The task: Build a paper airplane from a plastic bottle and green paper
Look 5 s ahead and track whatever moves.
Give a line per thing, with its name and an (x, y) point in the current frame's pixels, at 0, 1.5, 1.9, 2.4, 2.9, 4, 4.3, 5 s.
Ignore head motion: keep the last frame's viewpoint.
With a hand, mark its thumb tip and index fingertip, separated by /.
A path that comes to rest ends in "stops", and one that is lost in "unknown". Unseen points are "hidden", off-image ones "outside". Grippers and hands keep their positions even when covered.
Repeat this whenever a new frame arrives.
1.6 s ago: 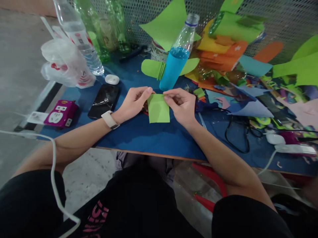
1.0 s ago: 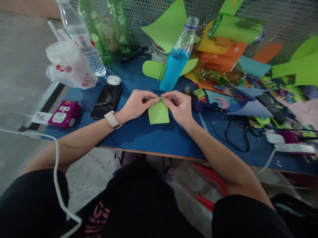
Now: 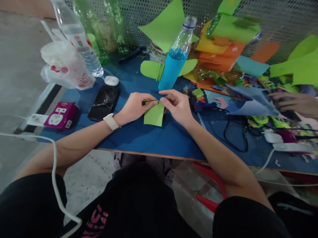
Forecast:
right hand: (158, 99)/(156, 98) (155, 103)/(157, 103) (154, 105)/(157, 104) (152, 103)/(156, 104) (152, 104)/(156, 103) (155, 106)/(159, 102) (153, 107)/(158, 103) (153, 104)/(158, 99)

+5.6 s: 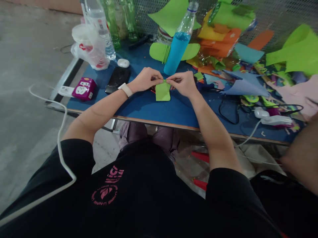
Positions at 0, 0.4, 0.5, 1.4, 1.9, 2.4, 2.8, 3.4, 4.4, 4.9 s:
left hand: (167, 83)/(161, 83) (165, 83)/(161, 84) (165, 83)/(161, 85) (165, 81)/(164, 82) (165, 81)/(164, 83) (167, 80)/(163, 86) (167, 82)/(165, 84) (168, 83)/(163, 88) (172, 76)/(155, 86) (165, 82)/(161, 88)

